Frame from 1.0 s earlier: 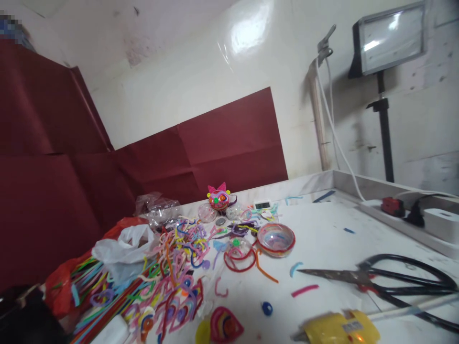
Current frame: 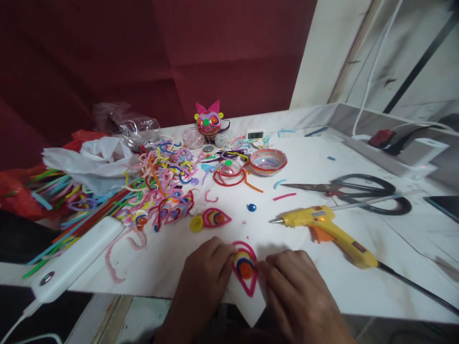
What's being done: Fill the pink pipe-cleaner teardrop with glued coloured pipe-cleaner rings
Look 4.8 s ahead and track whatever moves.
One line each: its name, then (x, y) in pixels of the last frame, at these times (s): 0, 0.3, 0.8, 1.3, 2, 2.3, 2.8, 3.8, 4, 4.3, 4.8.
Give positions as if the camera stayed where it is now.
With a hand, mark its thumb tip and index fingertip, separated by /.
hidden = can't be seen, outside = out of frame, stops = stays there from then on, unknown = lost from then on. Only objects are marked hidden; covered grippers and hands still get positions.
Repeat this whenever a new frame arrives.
left hand: (234, 254)/(239, 255) (233, 256)/(239, 257) (232, 261)/(238, 258) (229, 269)/(237, 267) (230, 270)/(237, 266) (230, 270)/(238, 267) (229, 274)/(233, 264) (232, 269)/(241, 251) (245, 270)/(252, 249) (247, 271)/(254, 260) (235, 262)/(248, 243)
right hand: (268, 276)/(256, 272) (265, 272)/(246, 252) (256, 271)/(244, 253) (256, 276)/(244, 258) (264, 281)/(244, 257) (259, 280)/(245, 257) (262, 274)/(248, 255) (274, 271)/(259, 261) (278, 270)/(260, 259) (279, 272)/(261, 258) (356, 253)/(340, 233)

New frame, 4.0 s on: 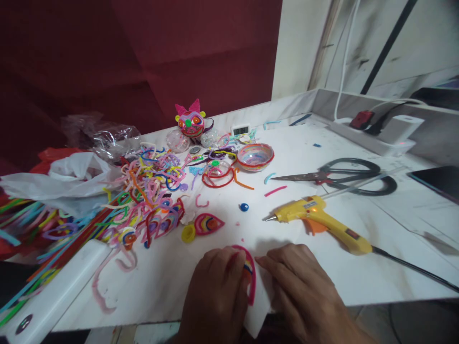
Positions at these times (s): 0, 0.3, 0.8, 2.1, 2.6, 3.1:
yellow hot glue gun: (320, 215) (320, 215) (320, 215) hidden (327, 223) (321, 234)
left hand: (242, 279)/(247, 255) (244, 281)/(251, 265) (231, 272)/(243, 249) (230, 252)/(248, 264) (230, 253)/(244, 262) (231, 252)/(240, 259)
right hand: (275, 275)/(256, 266) (277, 277)/(257, 265) (351, 247)/(332, 226) unknown

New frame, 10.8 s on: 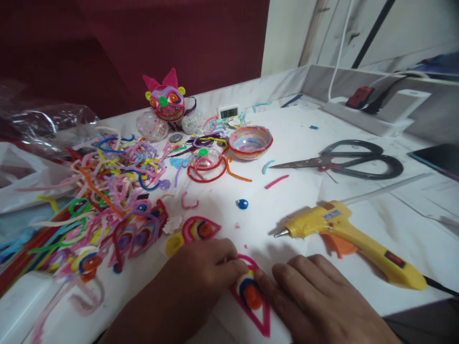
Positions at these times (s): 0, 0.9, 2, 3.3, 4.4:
left hand: (237, 274)/(242, 284) (235, 275)/(243, 285) (229, 272)/(230, 290) (226, 269)/(232, 287) (234, 273)/(242, 280)
right hand: (277, 288)/(258, 282) (286, 301)/(261, 278) (274, 289)/(253, 279) (265, 289)/(246, 270) (268, 284)/(257, 290)

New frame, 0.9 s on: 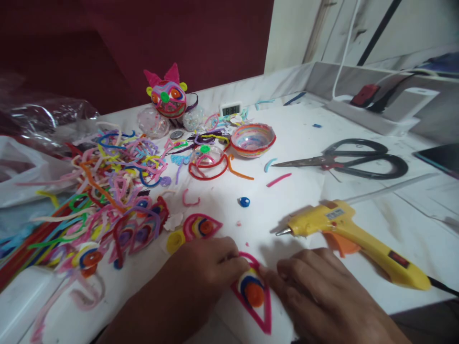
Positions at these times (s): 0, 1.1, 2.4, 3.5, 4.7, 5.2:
left hand: (236, 273)/(244, 283) (230, 270)/(231, 287) (227, 267)/(233, 284) (235, 271)/(243, 278) (235, 269)/(255, 270) (239, 271)/(247, 277)
right hand: (288, 299)/(263, 277) (276, 287)/(254, 278) (266, 287)/(247, 268) (270, 283)/(258, 288) (274, 293)/(254, 284) (272, 283)/(255, 282)

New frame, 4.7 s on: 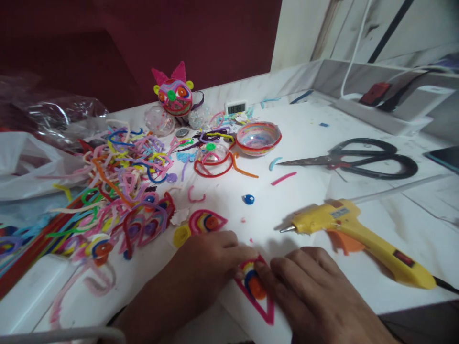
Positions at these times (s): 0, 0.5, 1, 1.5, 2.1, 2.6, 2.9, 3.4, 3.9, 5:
left hand: (239, 263)/(259, 263) (243, 264)/(250, 270) (244, 264)/(251, 271) (233, 258)/(244, 264) (239, 279)/(240, 281) (243, 303)/(244, 286) (244, 301)/(243, 283) (243, 304)/(240, 288) (242, 303)/(242, 290) (242, 301)/(239, 276)
right hand: (278, 285)/(258, 276) (275, 276)/(259, 275) (282, 278)/(262, 270) (278, 294)/(257, 273) (275, 291)/(261, 281) (275, 309)/(259, 276) (278, 310)/(258, 280) (273, 307)/(257, 274) (280, 304)/(256, 277) (265, 303)/(251, 282)

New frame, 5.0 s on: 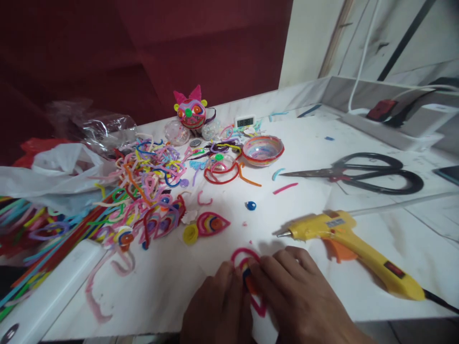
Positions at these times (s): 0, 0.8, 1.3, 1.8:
right hand: (256, 290)/(248, 277) (257, 274)/(253, 286) (253, 281)/(254, 285) (261, 296)/(252, 283)

